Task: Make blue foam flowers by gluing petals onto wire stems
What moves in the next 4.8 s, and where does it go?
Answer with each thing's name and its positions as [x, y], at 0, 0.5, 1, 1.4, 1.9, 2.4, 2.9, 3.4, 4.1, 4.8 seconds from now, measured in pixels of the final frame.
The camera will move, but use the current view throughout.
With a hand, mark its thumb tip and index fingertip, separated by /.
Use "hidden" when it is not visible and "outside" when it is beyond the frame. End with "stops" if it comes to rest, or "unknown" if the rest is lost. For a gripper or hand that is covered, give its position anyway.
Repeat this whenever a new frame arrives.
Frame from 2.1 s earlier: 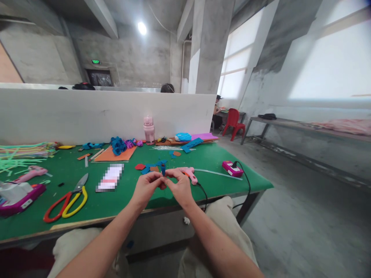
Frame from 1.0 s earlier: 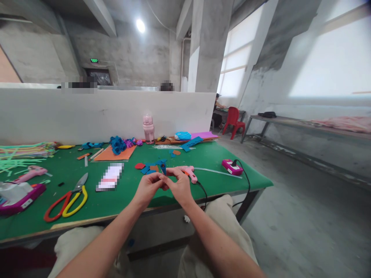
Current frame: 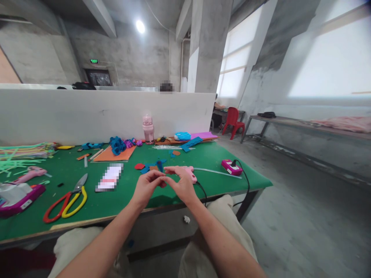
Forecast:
blue foam flower on wire stem: [161, 166] [148, 160] [124, 145] [141, 152] [154, 175] [152, 163] [151, 166] [148, 158] [155, 165] [165, 174]
blue foam petal: hidden hidden [148, 181] [148, 181] [148, 181] [148, 181] [148, 181] [148, 181] [165, 183] [163, 196]
left hand: [165, 177]/[164, 178] [155, 170]/[156, 171] [133, 156]/[131, 155] [140, 162]/[138, 165] [148, 180]/[149, 180] [146, 167]/[147, 169] [145, 172]/[146, 175] [147, 165]/[147, 169] [159, 169]/[160, 173] [163, 184]/[161, 187]
right hand: [165, 176]/[165, 170] [161, 179]/[161, 176] [171, 173]/[168, 175] [184, 170]/[181, 172] [171, 189]/[169, 193] [186, 155]/[183, 156] [193, 152]/[191, 155] [178, 161]/[176, 165] [166, 174]/[168, 178] [191, 176]/[195, 178]

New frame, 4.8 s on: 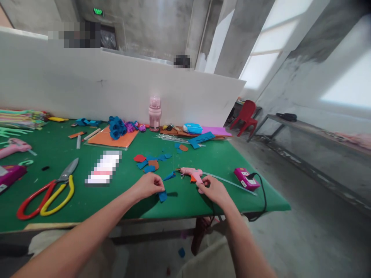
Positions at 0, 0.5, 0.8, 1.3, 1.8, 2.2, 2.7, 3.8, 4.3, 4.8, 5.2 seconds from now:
pink glue gun with orange trigger: [194, 175] [201, 170] [199, 182] [187, 191] [183, 192] [181, 192] [181, 192] [180, 192] [181, 192] [183, 192] [180, 193]
right hand: [200, 183]/[203, 185] [201, 180]/[200, 181] [204, 188]/[194, 192] [190, 198]/[187, 201] [187, 199]/[184, 202] [185, 200]/[183, 204] [185, 200]/[183, 203] [185, 200]/[185, 205] [186, 199]/[183, 202] [187, 199]/[185, 202] [184, 201]/[184, 206]

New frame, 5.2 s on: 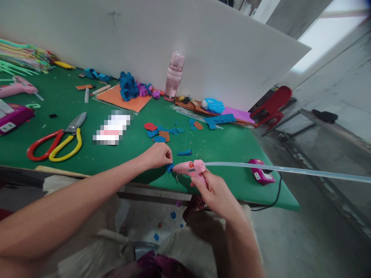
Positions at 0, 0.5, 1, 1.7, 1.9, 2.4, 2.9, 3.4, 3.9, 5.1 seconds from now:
blue foam flower on wire stem: [185, 153] [185, 153] [184, 153] [184, 153] [182, 150] [176, 132] [169, 125] [169, 121] [161, 117] [181, 127]
blue foam petal: [170, 168] [170, 168] [170, 168] [170, 168] [170, 167] [176, 162] [173, 156] [169, 151] [160, 144] [184, 146]
pink glue gun with orange trigger: [192, 169] [193, 169] [196, 168] [206, 168] [208, 167] [215, 156] [213, 150] [218, 156] stops
left hand: [169, 161]/[170, 164] [170, 161]/[170, 163] [171, 162]/[171, 164] [171, 161]/[171, 163] [171, 162]/[171, 163] [180, 156]/[175, 157] [175, 149]/[171, 150] [172, 145]/[169, 146] [164, 136]/[161, 139] [184, 142]/[178, 147]
right hand: [194, 178]/[191, 182] [194, 177]/[192, 181] [196, 177]/[195, 181] [207, 174]/[201, 181] [209, 172]/[202, 178] [215, 158]/[207, 162] [213, 150]/[213, 160] [194, 143]/[185, 142] [183, 151]/[179, 160] [188, 145]/[186, 147]

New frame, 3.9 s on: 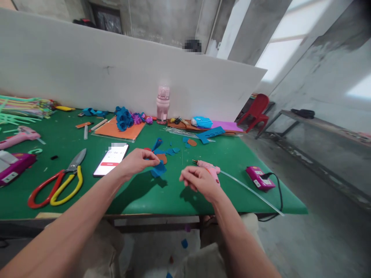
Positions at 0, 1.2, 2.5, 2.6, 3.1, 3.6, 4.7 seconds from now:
blue foam flower on wire stem: [157, 144] [176, 150] [181, 150] [180, 150] [183, 152] stops
blue foam petal: [159, 169] [182, 167] [192, 151] [193, 151] [189, 152] stops
left hand: [162, 162]/[160, 164] [181, 164]/[177, 170] [179, 162]/[179, 165] [179, 162]/[177, 165] [181, 165]/[181, 164] stops
right hand: [182, 173]/[179, 182] [185, 165]/[183, 168] [198, 150]/[195, 153] [197, 150]/[194, 153] [195, 150]/[190, 154] [197, 150]/[192, 153] [194, 151]/[189, 155]

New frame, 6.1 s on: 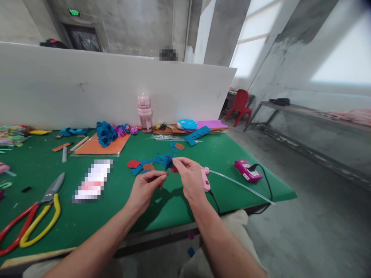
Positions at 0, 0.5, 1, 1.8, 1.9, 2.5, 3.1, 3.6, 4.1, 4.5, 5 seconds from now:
blue foam flower on wire stem: [166, 162] [167, 162] [166, 162] [163, 160] [162, 159] [159, 162] stops
blue foam petal: [169, 161] [169, 161] [169, 160] [165, 158] [164, 158] [160, 161] [159, 162] [159, 162] [159, 163] [159, 163] hidden
left hand: [167, 177]/[167, 175] [166, 177]/[167, 175] [166, 176]/[167, 175] [164, 174]/[165, 174] [163, 173]/[164, 173] [154, 166]/[155, 166] [155, 168]/[156, 168] stops
right hand: [173, 158]/[171, 162] [173, 159]/[170, 163] [172, 159]/[169, 163] [161, 168]/[160, 163] [160, 168]/[160, 162] [159, 171]/[160, 164] [157, 173]/[161, 167] stops

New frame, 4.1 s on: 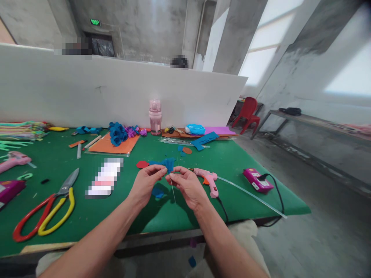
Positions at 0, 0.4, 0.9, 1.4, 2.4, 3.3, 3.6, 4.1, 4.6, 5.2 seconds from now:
blue foam flower on wire stem: [169, 165] [169, 165] [168, 164] [168, 165] [166, 165] [163, 162] [150, 158] [150, 164] [148, 160] [148, 161]
pink glue gun with orange trigger: [208, 178] [208, 178] [208, 178] [208, 178] [208, 178] [208, 178] [208, 178] [208, 178] [190, 158] [175, 161]
left hand: [167, 170]/[167, 170] [167, 170]/[166, 169] [167, 170]/[166, 169] [167, 170]/[166, 170] [168, 170]/[165, 170] [169, 173]/[166, 175] [160, 166]/[156, 170] [157, 172]/[152, 175] [153, 168]/[148, 171] [152, 169]/[149, 171]
right hand: [170, 174]/[172, 172] [169, 175]/[172, 172] [169, 173]/[171, 170] [169, 174]/[171, 171] [170, 174]/[170, 172] [167, 176]/[169, 176] [189, 165]/[188, 166] [211, 188]/[214, 189] [194, 163]/[188, 165] [178, 173]/[173, 168]

